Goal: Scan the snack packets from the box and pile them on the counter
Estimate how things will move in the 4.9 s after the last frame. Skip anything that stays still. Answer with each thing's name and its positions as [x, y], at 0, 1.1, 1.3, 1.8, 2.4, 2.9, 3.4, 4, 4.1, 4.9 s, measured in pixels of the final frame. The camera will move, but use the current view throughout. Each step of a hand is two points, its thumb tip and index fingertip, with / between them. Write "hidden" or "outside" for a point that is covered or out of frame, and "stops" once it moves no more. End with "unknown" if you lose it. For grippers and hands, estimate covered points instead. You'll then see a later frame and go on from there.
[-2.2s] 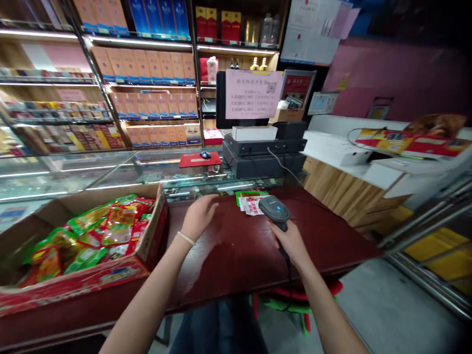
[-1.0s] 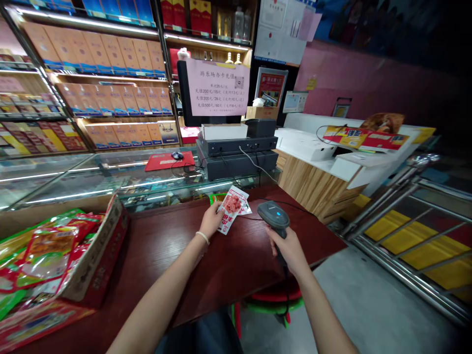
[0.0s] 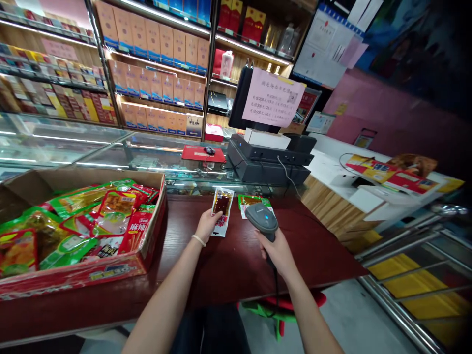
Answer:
black handheld barcode scanner: [263, 220] [255, 215] [244, 212] [264, 216] [312, 226] [311, 226] [294, 225] [252, 234] [252, 234] [263, 226]
white and red snack packet: [221, 210] [185, 192] [121, 199] [128, 213] [137, 231] stops
white and red snack packet: [246, 209] [246, 209] [246, 209] [246, 209] [263, 211] [264, 215] [220, 211] [207, 206] [207, 206] [204, 179]
left hand: [225, 212]/[222, 214] [177, 197]/[178, 192] [125, 201]/[125, 186] [174, 194]/[177, 187] [264, 221]/[263, 210] [260, 220]/[258, 219] [227, 212]/[222, 207] [213, 210]/[208, 205] [213, 209]/[208, 204] [198, 191]/[199, 185]
right hand: [255, 230]/[259, 229] [245, 229]/[252, 237] [234, 227]/[239, 231] [256, 226]/[259, 230] [304, 233]/[307, 240] [304, 234]/[308, 241] [286, 235]/[290, 241] [250, 248]/[252, 233] [248, 250]/[248, 240] [256, 241]/[259, 244]

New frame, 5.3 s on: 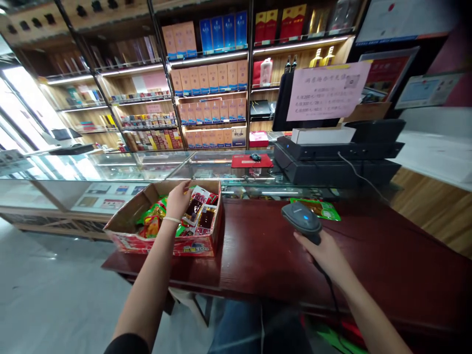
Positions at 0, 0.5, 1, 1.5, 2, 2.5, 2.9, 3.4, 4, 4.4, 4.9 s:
black handheld barcode scanner: [303, 220] [339, 224] [393, 227] [370, 207] [311, 196] [297, 202] [298, 204] [287, 223] [301, 206] [300, 206] [317, 197]
white and red snack packet: [195, 205] [207, 215] [207, 215] [207, 215] [207, 215] [207, 215] [207, 215] [207, 215] [207, 215] hidden hidden
green snack packet: [319, 208] [319, 208] [323, 205] [318, 208] [268, 202] [254, 205] [257, 204] [254, 203] [258, 194] [205, 185] [202, 212]
left hand: [193, 190]/[192, 182] [256, 192]/[258, 187] [318, 212]/[320, 204] [312, 213]/[307, 205] [269, 206]/[264, 203] [255, 203]/[262, 204] [246, 198]/[266, 199] [243, 197]/[260, 197] [259, 198]/[262, 190] [212, 197]/[203, 181] [249, 193]/[247, 183]
right hand: [295, 233]/[302, 237] [330, 236]/[336, 241] [382, 237]/[386, 242] [363, 215]/[364, 220] [306, 204]/[305, 207] [292, 212]/[291, 214] [293, 213]/[294, 215] [292, 235]/[283, 225] [297, 217]/[295, 218] [294, 216]/[292, 217] [310, 206]/[312, 209]

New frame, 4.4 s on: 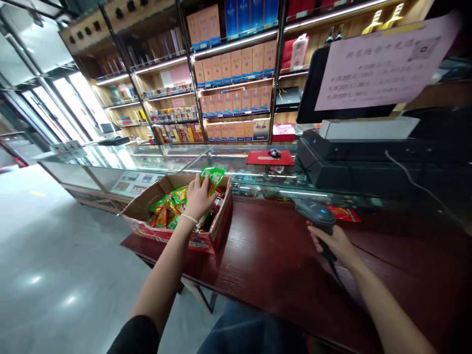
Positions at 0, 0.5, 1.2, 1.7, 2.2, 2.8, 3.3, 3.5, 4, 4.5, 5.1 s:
black handheld barcode scanner: [316, 215] [341, 207] [406, 210] [374, 207] [346, 209] [317, 214] [319, 214] [321, 208] [320, 207] [268, 202] [295, 211]
green snack packet: [211, 181] [207, 208] stops
small red snack packet: [343, 213] [343, 213] [333, 211] [306, 225] [293, 225] [275, 203] [278, 206] [279, 206] [237, 172] [205, 200] [196, 213]
left hand: [216, 194]/[209, 177] [255, 194]/[255, 183] [342, 228]/[337, 214] [298, 235]/[292, 228] [275, 226]/[284, 223] [267, 206]/[265, 205] [269, 207]/[267, 205] [271, 208]/[268, 205] [221, 184]/[223, 175] [204, 204]/[206, 198] [237, 213]/[242, 205]
right hand: [307, 226]/[306, 226] [329, 217]/[333, 221] [387, 218]/[388, 222] [359, 216]/[357, 218] [333, 218]/[334, 220] [311, 225]/[315, 214] [312, 224]/[316, 223] [315, 221]/[322, 227] [304, 218]/[310, 225] [259, 215]/[268, 222] [284, 221]/[289, 224]

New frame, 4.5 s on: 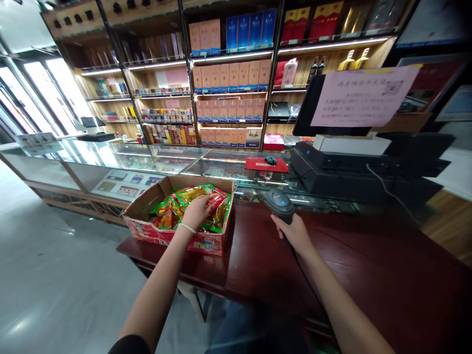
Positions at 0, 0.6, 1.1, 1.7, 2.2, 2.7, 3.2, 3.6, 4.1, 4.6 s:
black handheld barcode scanner: [280, 205] [304, 212] [318, 220] [266, 202] [271, 207] [314, 195] [322, 209] [363, 201] [368, 201] [311, 207]
small red snack packet: [215, 202] [211, 214] [211, 214] [216, 210] [214, 197] [272, 184] [274, 195] [305, 217] [319, 217] [324, 218]
left hand: [213, 205]/[215, 200] [253, 214]/[256, 207] [260, 215]/[264, 208] [219, 221]/[216, 201] [212, 188]/[217, 191] [267, 191]/[265, 187] [268, 199]/[266, 197] [293, 217]/[300, 217] [300, 211]/[305, 210] [225, 191]/[221, 190]
right hand: [272, 216]/[279, 222] [295, 222]/[297, 224] [308, 231]/[309, 235] [258, 211]/[261, 216] [264, 217]/[270, 226] [305, 205]/[312, 206] [314, 217]/[321, 227] [350, 209]/[347, 211] [355, 209]/[351, 210] [302, 216]/[309, 228]

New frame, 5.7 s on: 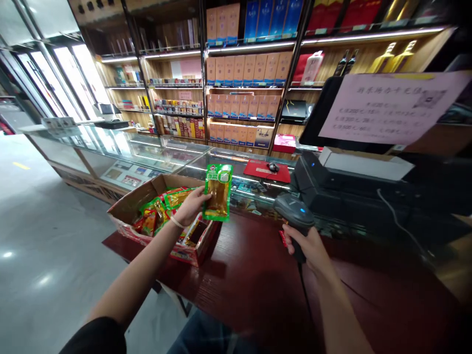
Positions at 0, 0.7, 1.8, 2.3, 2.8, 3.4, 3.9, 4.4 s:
black handheld barcode scanner: [295, 212] [318, 255] [356, 287] [379, 293] [307, 249] [253, 230] [256, 232] [286, 242]
white and red snack packet: hidden [201, 224] [201, 224] [201, 224] [201, 224] [201, 223] [197, 202] [229, 202]
green snack packet: [218, 192] [256, 237] [292, 247] [318, 243] [317, 247] stops
left hand: [214, 197]/[216, 191] [254, 233]/[270, 237] [282, 248]/[289, 236] [302, 241]/[314, 238] [248, 223]/[254, 216] [199, 229]/[191, 226] [187, 209]/[188, 213] [234, 214]/[230, 207]
right hand: [283, 225]/[288, 233] [306, 267]/[312, 271] [340, 297]/[349, 307] [361, 302]/[371, 321] [293, 260]/[302, 274] [243, 241]/[252, 251] [246, 244]/[255, 250] [275, 251]/[281, 249]

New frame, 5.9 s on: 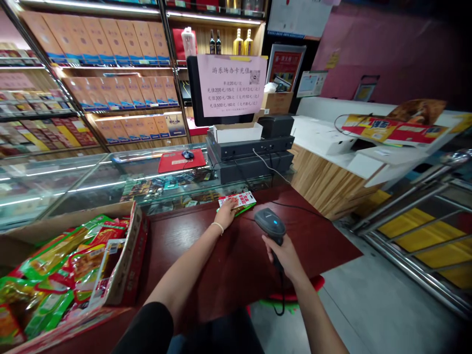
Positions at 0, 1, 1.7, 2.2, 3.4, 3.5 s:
black handheld barcode scanner: [271, 224] [179, 232] [163, 236] [168, 230] [276, 217] [280, 219]
white and red snack packet: [108, 270] [107, 271] [101, 246] [93, 234] [231, 205] [246, 213]
left hand: [235, 211]/[239, 204] [92, 258]/[95, 253] [84, 255]/[83, 251] [68, 245]/[82, 233] [230, 215]/[230, 213] [241, 221]/[243, 218]
right hand: [262, 235]/[268, 240] [171, 249]/[185, 249] [155, 253]/[166, 244] [161, 250]/[171, 231] [268, 227]/[274, 230] [272, 228]/[278, 231]

